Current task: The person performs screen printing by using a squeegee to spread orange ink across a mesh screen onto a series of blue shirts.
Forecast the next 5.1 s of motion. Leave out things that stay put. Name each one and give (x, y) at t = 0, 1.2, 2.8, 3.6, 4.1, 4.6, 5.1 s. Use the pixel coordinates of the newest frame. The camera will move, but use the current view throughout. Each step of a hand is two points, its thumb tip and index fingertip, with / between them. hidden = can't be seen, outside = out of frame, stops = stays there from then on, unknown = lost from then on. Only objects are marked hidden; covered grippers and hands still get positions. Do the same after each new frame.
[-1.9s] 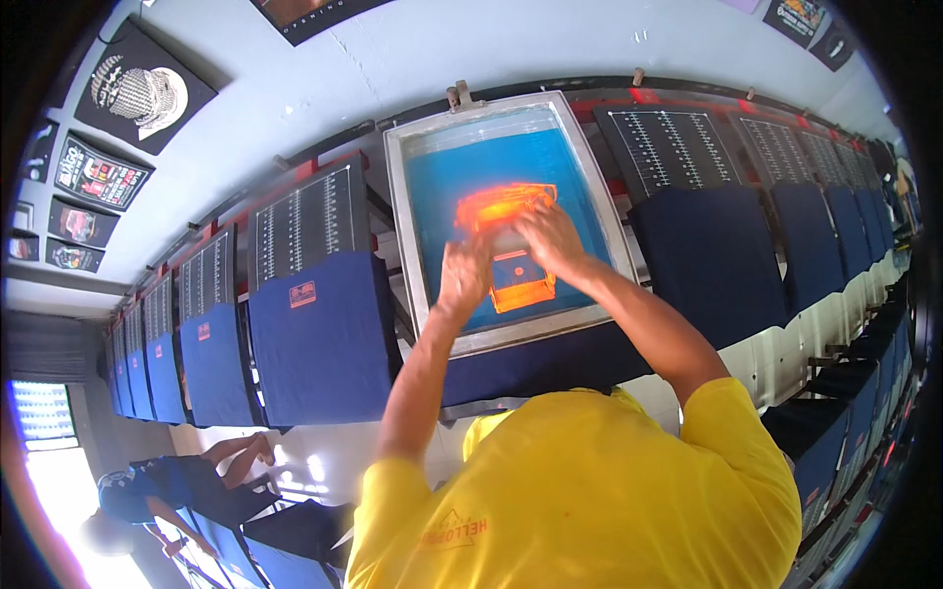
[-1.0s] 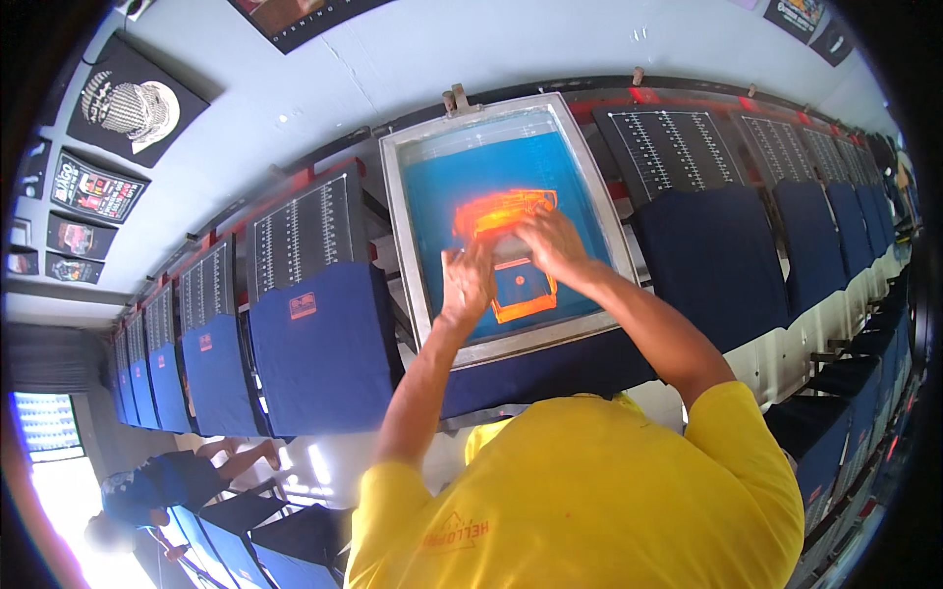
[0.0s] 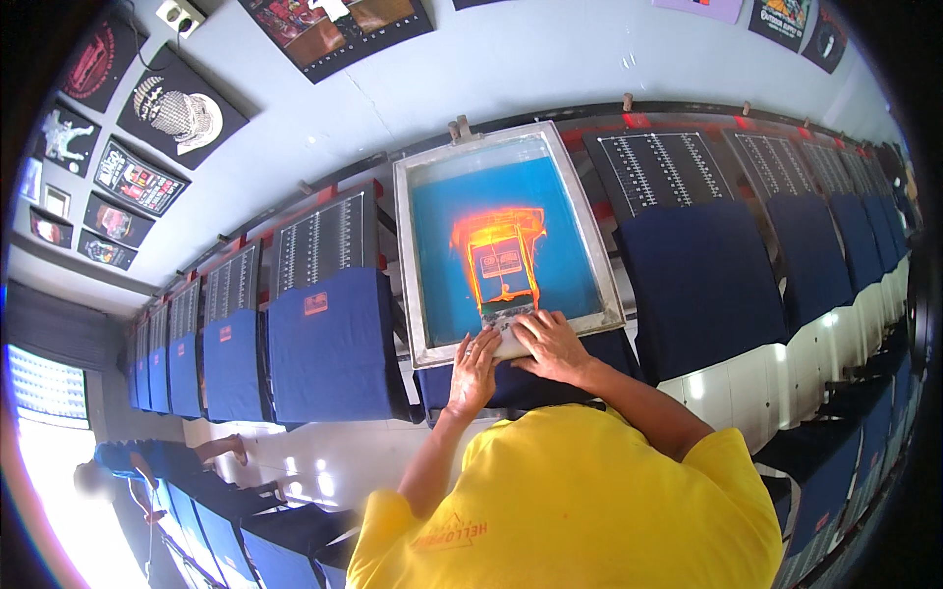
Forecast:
metal-framed blue mesh printing screen: (502, 240) (498, 234) (682, 212) (679, 209) (676, 207) (696, 208) (687, 211)
metal-handled squeegee: (513, 328) (503, 337) (690, 296) (687, 298) (680, 295) (694, 290) (698, 238)
left hand: (495, 358)/(500, 337) (418, 320)/(411, 310) (618, 278)/(600, 262) (624, 274)/(602, 258) (614, 272)/(583, 261) (674, 326)/(670, 325) (696, 307)/(704, 313)
right hand: (516, 364)/(516, 328) (591, 276)/(604, 265) (741, 252)/(750, 236) (733, 249)/(742, 234) (734, 243)/(746, 225) (727, 308)/(715, 280) (722, 245)/(720, 229)

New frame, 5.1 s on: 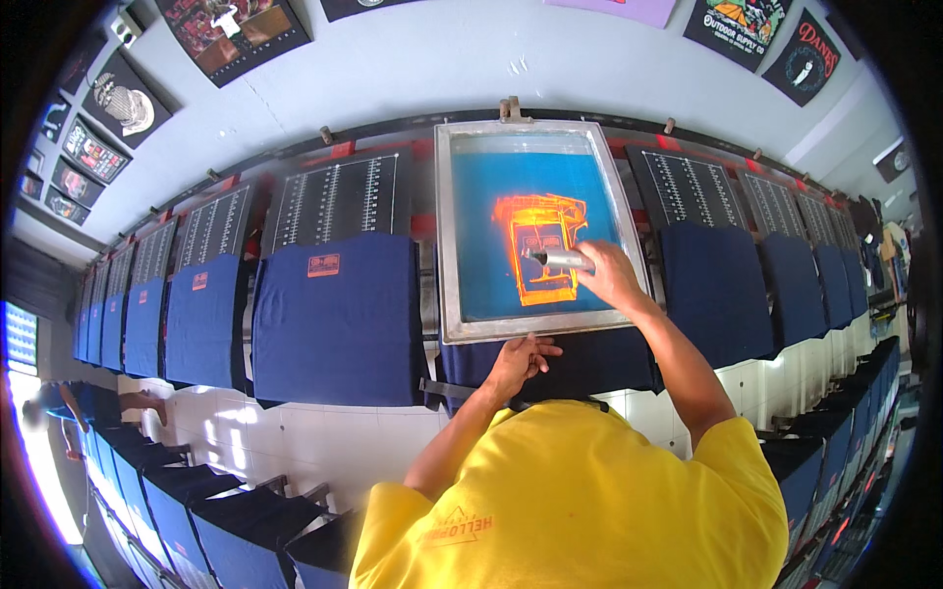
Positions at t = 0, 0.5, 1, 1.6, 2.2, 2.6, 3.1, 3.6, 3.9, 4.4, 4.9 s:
metal-handled squeegee: (560, 259) (545, 199) (557, 284) (547, 219) (550, 315) (554, 316) (554, 316) (554, 316) (554, 316) (551, 302) (539, 245)
left hand: (535, 334)/(550, 342) (532, 335)/(546, 351) (531, 337)/(544, 353) (529, 338)/(542, 353) (526, 344)/(529, 351) (519, 347)/(521, 361) (451, 298)/(428, 282) (448, 299)/(425, 279) (496, 317)/(480, 294) (530, 326)/(542, 300) (514, 259)/(528, 239)
right hand: (578, 270)/(577, 252) (560, 208)/(553, 192) (577, 295)/(569, 273) (562, 235)/(557, 214) (568, 343)/(563, 311) (582, 320)/(588, 295) (616, 280)/(634, 268) (618, 281)/(634, 270) (586, 322)/(592, 286) (572, 326)/(563, 298) (559, 251)/(553, 237)

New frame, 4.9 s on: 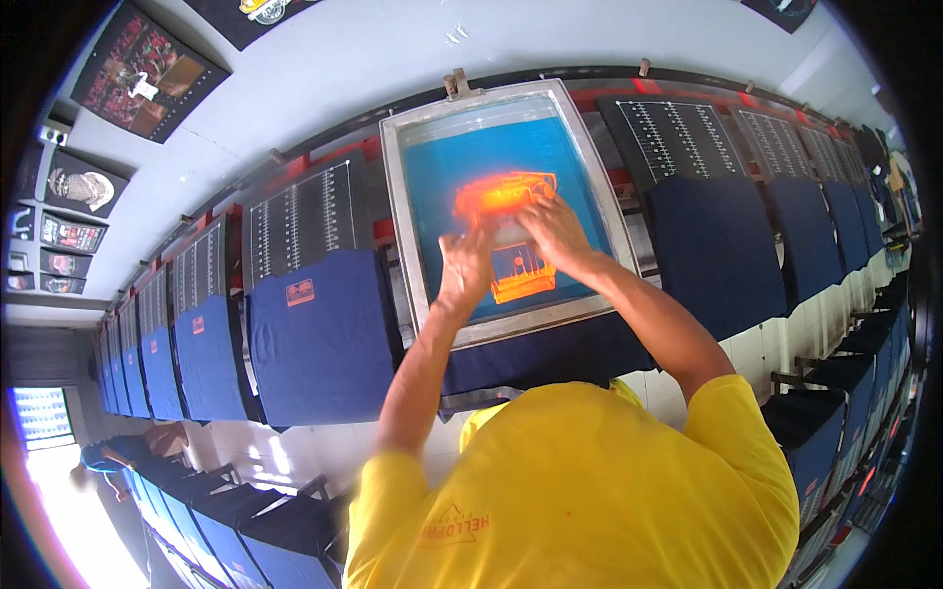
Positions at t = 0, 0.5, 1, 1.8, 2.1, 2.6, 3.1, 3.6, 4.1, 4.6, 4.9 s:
metal-framed blue mesh printing screen: (504, 209) (504, 209) (504, 209) (504, 209) (504, 209) (502, 205) (505, 209) (521, 202) (674, 198) (699, 191) (694, 183)
metal-handled squeegee: (508, 231) (530, 305) (502, 211) (528, 305) (534, 312) (514, 307) (523, 310) (548, 310) (717, 298) (733, 272) (728, 260)
left hand: (483, 252)/(495, 228) (512, 332)/(517, 309) (477, 217)/(485, 204) (506, 332)/(515, 310) (502, 336)/(504, 311) (418, 297)/(387, 286) (421, 299)/(398, 285) (428, 299)/(411, 280) (606, 288)/(590, 268) (645, 255)/(629, 240) (640, 246)/(627, 233)
right hand: (532, 234)/(522, 220) (558, 319)/(542, 299) (524, 211)/(520, 204) (546, 325)/(536, 297) (541, 337)/(543, 297) (599, 258)/(618, 243) (598, 249)/(618, 232) (621, 240)/(636, 223) (738, 242)/(749, 225) (747, 228)/(756, 214) (741, 217)/(749, 203)

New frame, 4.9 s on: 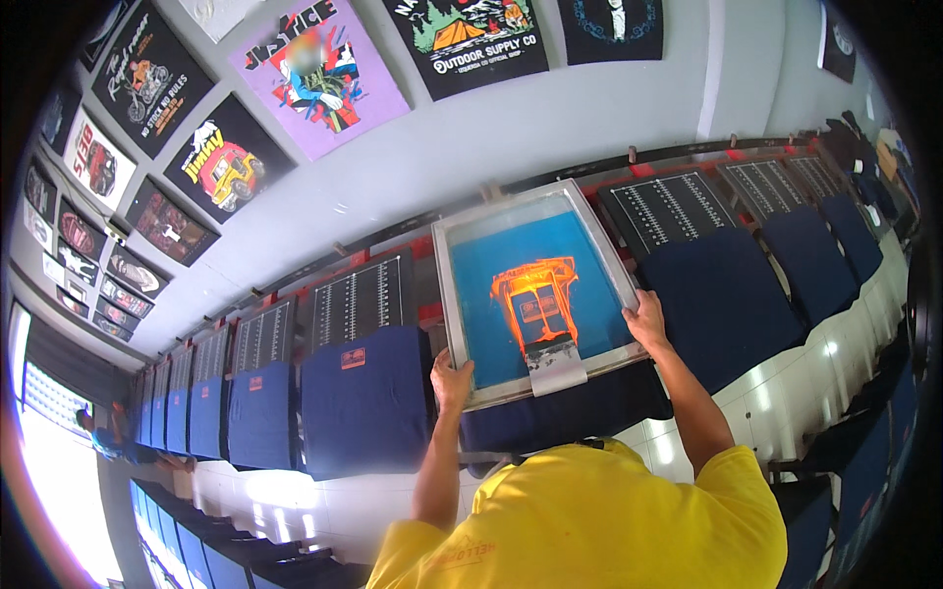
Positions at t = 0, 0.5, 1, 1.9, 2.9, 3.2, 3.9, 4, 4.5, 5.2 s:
metal-framed blue mesh printing screen: (536, 292) (535, 291) (533, 290) (517, 288) (529, 289) stops
metal-handled squeegee: (554, 367) (555, 366) (555, 367) (555, 367) (546, 286) (538, 255) (562, 345) (566, 366) (537, 270) (561, 369)
left hand: (469, 363)/(462, 353) (470, 362)/(458, 350) (470, 368)/(459, 354) (469, 372)/(464, 361) (549, 386)/(566, 397) (552, 389)/(567, 400) (552, 392)/(565, 403) (552, 393)/(565, 403) (551, 390)/(565, 402) (550, 399)/(557, 403)
right hand: (625, 310)/(637, 291) (625, 312)/(638, 293) (622, 315)/(635, 297) (597, 360)/(593, 331) (560, 292)/(557, 279) (550, 262)/(546, 250) (584, 354)/(575, 335) (591, 373)/(577, 352) (553, 282)/(548, 265) (577, 394)/(567, 362)

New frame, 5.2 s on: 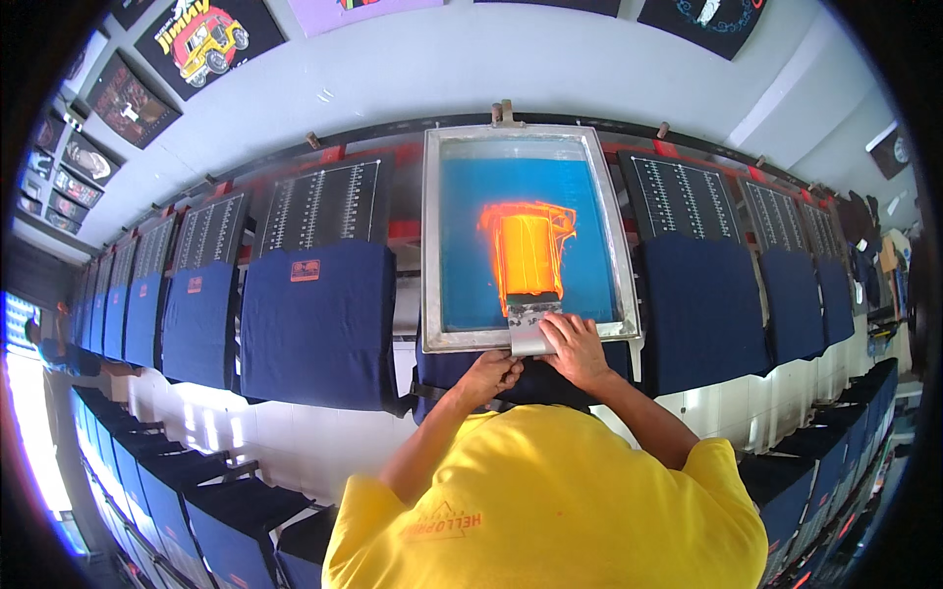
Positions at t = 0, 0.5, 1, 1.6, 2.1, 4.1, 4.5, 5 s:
metal-handled squeegee: (535, 328) (533, 327) (533, 327) (531, 328) (533, 322) (529, 322) (530, 325) (509, 326)
left hand: (515, 355)/(521, 361) (435, 305)/(418, 289) (434, 306)/(417, 284) (507, 355)/(516, 333) (509, 340)/(520, 317) (500, 344)/(514, 323) (467, 325)/(455, 299) (421, 296)/(393, 284)
right hand: (544, 358)/(543, 323) (614, 293)/(632, 281) (612, 292)/(629, 278) (559, 356)/(545, 319) (558, 331)/(548, 314) (539, 343)/(539, 318) (582, 314)/(596, 288) (597, 297)/(615, 282)

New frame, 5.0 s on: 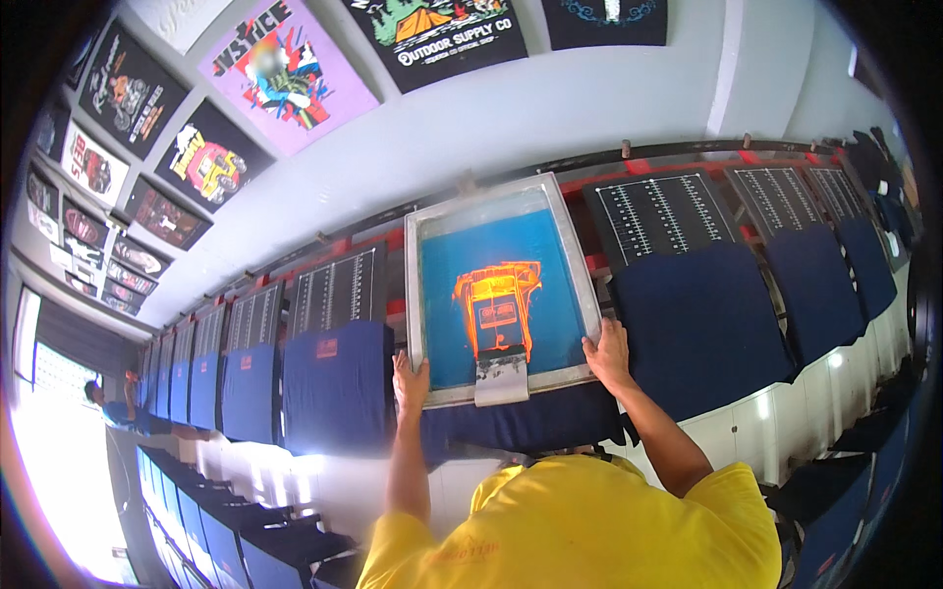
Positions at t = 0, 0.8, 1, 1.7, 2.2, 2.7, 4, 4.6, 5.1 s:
metal-framed blue mesh printing screen: (501, 289) (502, 299) (524, 288) (684, 266) (678, 257) (674, 256) (685, 258) stops
metal-handled squeegee: (501, 378) (499, 379) (522, 378) (701, 354) (691, 336) (690, 338) (707, 328) (698, 236) (691, 266)
left hand: (426, 361)/(404, 352) (416, 350)/(410, 333) (432, 355)/(424, 334) (614, 333)/(601, 317) (609, 316)/(595, 303) (606, 318)/(591, 304) (675, 374)/(670, 370) (691, 353)/(701, 365) (691, 356)/(701, 370)
right hand: (585, 339)/(602, 320) (584, 331)/(598, 319) (611, 325)/(625, 312) (750, 305)/(760, 285) (742, 290)/(751, 272) (740, 293)/(750, 274) (724, 347)/(713, 322) (706, 246)/(703, 233) (703, 272)/(697, 257)

